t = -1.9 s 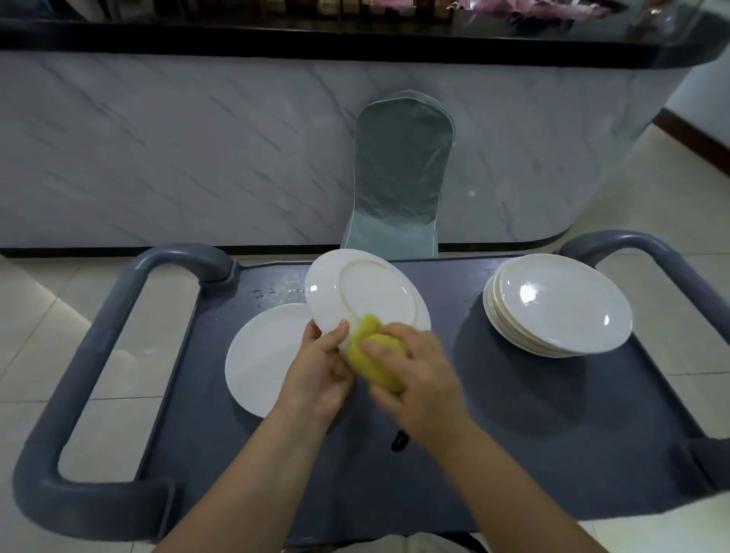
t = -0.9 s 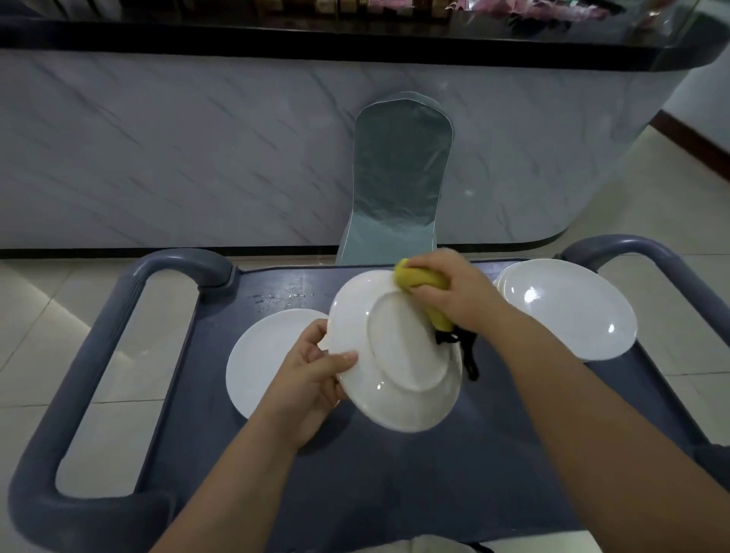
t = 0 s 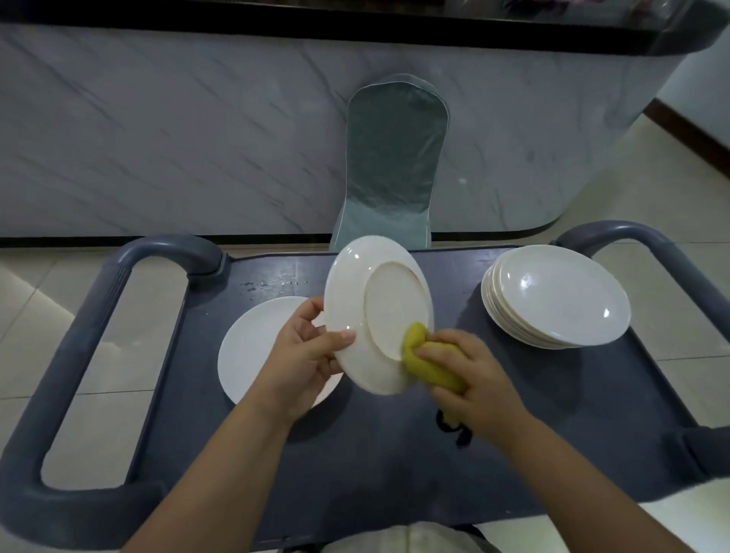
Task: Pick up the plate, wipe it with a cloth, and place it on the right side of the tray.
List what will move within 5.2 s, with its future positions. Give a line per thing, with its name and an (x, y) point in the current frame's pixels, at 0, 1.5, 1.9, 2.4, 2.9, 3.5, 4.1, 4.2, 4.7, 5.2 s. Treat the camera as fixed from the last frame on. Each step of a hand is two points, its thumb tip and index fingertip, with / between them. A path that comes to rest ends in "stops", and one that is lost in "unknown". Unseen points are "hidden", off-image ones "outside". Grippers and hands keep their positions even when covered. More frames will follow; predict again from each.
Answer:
white plate: (379, 315) (572, 269) (562, 292) stops
white plate: (267, 349) (267, 349) (267, 349) (267, 349) (289, 350) (252, 337) (275, 365) (299, 354) (349, 357) (364, 364)
yellow cloth with black trim: (430, 363) (677, 366) (636, 370) (393, 360) (356, 384) (366, 369) (333, 367) (278, 391) (284, 358) (339, 383)
left hand: (363, 341)/(349, 306) (558, 298)/(591, 284) (552, 332)/(571, 324) (268, 382)/(245, 385) (257, 390)/(258, 412) (205, 332)/(193, 346) (240, 417)/(239, 379) (268, 414)/(263, 372) (310, 420)/(304, 374) (329, 428)/(329, 368)
right hand: (429, 382)/(416, 347) (652, 354)/(686, 331) (618, 362)/(637, 338) (385, 365)/(381, 340) (346, 385)/(341, 362) (355, 367)/(354, 345) (319, 372)/(320, 339) (268, 408)/(262, 365) (283, 389)/(275, 346) (343, 413)/(332, 374)

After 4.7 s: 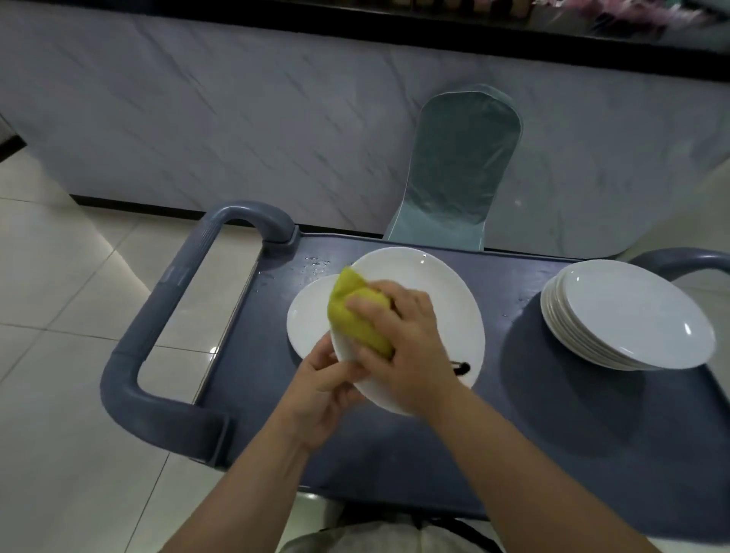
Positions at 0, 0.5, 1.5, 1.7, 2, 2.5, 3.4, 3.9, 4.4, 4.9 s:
white plate: (411, 331) (425, 340) (382, 338) (384, 361) (398, 369) (407, 345) (414, 307) (438, 308) (438, 318) (452, 315)
yellow cloth with black trim: (358, 314) (405, 346) (440, 342) (438, 300) (410, 303) (440, 320) (461, 335) (473, 294) (480, 301) (511, 327)
left hand: (374, 375)/(374, 331) (393, 383)/(397, 331) (338, 309)/(349, 301) (372, 307)/(383, 302) (378, 300)/(393, 301) (375, 289)/(388, 294) (342, 271)/(358, 286) (423, 254)/(424, 264) (462, 265)/(457, 259) (420, 284)/(405, 279)
right hand: (354, 341)/(352, 301) (404, 375)/(399, 337) (461, 346)/(440, 326) (475, 273)/(477, 236) (413, 289)/(421, 250) (448, 311)/(441, 286) (468, 312)/(481, 289) (487, 276)/(485, 253) (491, 284)/(477, 263) (513, 311)/(521, 288)

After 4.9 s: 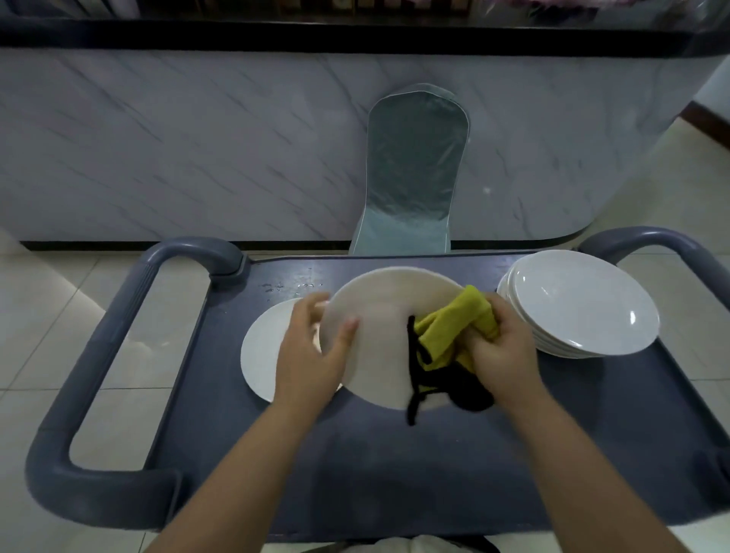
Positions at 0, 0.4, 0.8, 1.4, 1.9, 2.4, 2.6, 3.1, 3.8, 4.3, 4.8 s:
white plate: (394, 337) (384, 317) (377, 338) (371, 326) (367, 324) (398, 355) (400, 359) (382, 329) (352, 287) (392, 297) (464, 321)
yellow cloth with black trim: (452, 342) (434, 343) (402, 360) (380, 302) (398, 344) (457, 329) (392, 286) (399, 342) (396, 320) (423, 332) (464, 260)
left hand: (354, 312)/(341, 307) (314, 276)/(319, 311) (340, 313)/(364, 336) (346, 350)/(342, 319) (346, 364)/(336, 319) (381, 398)/(375, 343) (396, 389)/(389, 338) (366, 366)/(352, 322) (341, 308)/(330, 286) (370, 314)/(370, 293) (427, 342)/(423, 299)
right hand: (453, 324)/(455, 303) (434, 320)/(446, 305) (434, 344)/(414, 322) (373, 322)/(386, 281) (403, 367)/(388, 331) (457, 341)/(451, 310) (401, 303)/(388, 268) (404, 367)/(389, 337) (402, 338)/(391, 308) (429, 357)/(412, 321) (477, 265)/(463, 238)

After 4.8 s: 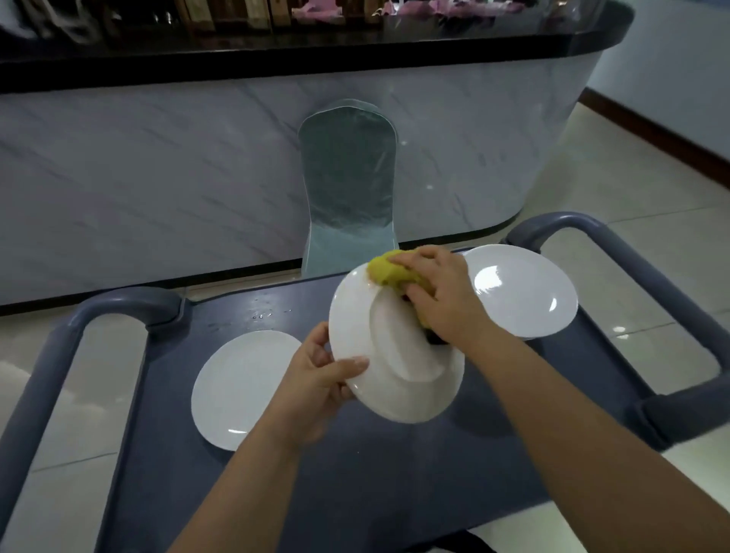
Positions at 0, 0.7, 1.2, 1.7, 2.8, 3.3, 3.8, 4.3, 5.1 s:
white plate: (396, 340) (445, 285) (510, 257) (504, 285) (514, 285) stops
white plate: (245, 387) (245, 387) (245, 387) (245, 387) (260, 389) (218, 388) (188, 385) (273, 359) (311, 345)
yellow cloth with black trim: (395, 275) (509, 328) (659, 318) (582, 312) (320, 382) (320, 372) (314, 342) (306, 312) (339, 310)
left hand: (368, 364)/(361, 320) (432, 291)/(424, 268) (501, 283)/(530, 270) (503, 315)/(508, 308) (226, 429)/(218, 458) (159, 390)/(150, 408) (113, 407)/(108, 371) (229, 412)/(220, 349) (264, 403)/(269, 340)
right hand: (408, 278)/(391, 254) (525, 343)/(509, 315) (663, 309)/(666, 290) (581, 310)/(583, 285) (323, 381)/(306, 366) (322, 370)/(307, 352) (315, 346)/(307, 322) (310, 327)/(297, 305) (342, 330)/(329, 307)

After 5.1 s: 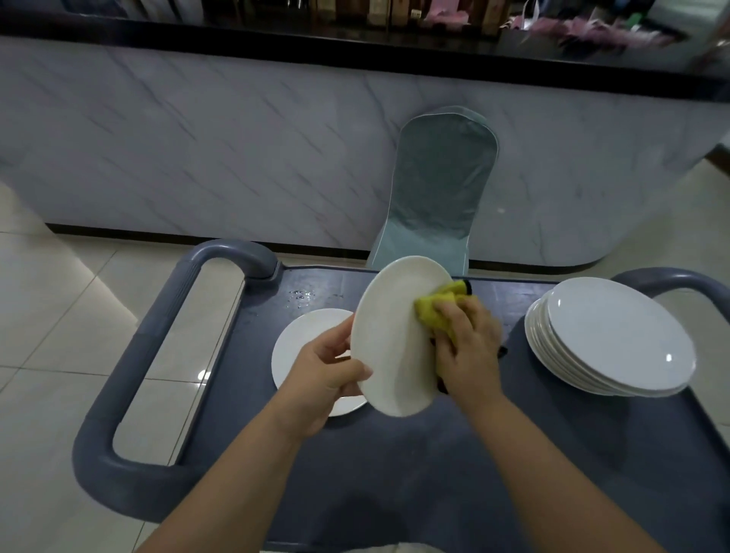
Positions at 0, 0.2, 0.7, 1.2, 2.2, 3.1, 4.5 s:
white plate: (404, 335) (402, 341) (393, 388) (406, 394) (431, 323) (688, 297) outside
yellow cloth with black trim: (440, 310) (393, 349) (408, 329) (461, 346) (464, 369) (567, 329) (591, 335)
left hand: (367, 377)/(379, 319) (364, 361)/(375, 317) (374, 322)/(377, 323) (362, 302)/(372, 313) (331, 320)/(350, 328) (483, 272)/(476, 281) (559, 326)/(544, 331)
right hand: (438, 330)/(432, 304) (395, 376)/(384, 355) (391, 346)/(389, 293) (423, 320)/(439, 305) (446, 334)/(458, 331) (529, 307)/(544, 293) (582, 339)/(577, 315)

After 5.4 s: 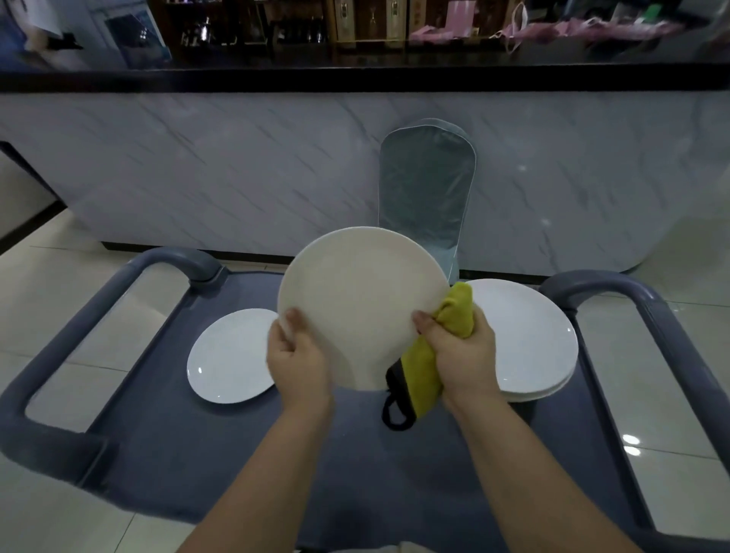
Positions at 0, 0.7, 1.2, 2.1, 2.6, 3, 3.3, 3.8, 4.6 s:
white plate: (364, 308) (324, 345) (326, 371) (352, 408) (351, 403) (351, 385) (321, 348) (305, 338) (298, 387)
yellow cloth with black trim: (432, 353) (437, 371) (378, 375) (413, 356) (359, 328) (382, 328) (336, 404) (395, 373) (227, 389)
left hand: (293, 304)/(315, 317) (311, 372)/(310, 352) (307, 428)/(311, 401) (338, 463)/(343, 429) (339, 440)/(344, 414) (317, 410)/(323, 384) (313, 376)/(307, 359) (300, 368)/(295, 344) (266, 421)/(272, 397)
right hand: (409, 311)/(429, 299) (395, 354)/(416, 320) (385, 395)/(371, 346) (412, 357)/(420, 315) (363, 344)/(353, 296) (378, 315)/(361, 287) (335, 425)/(317, 378) (390, 372)/(387, 331) (258, 405)/(216, 386)

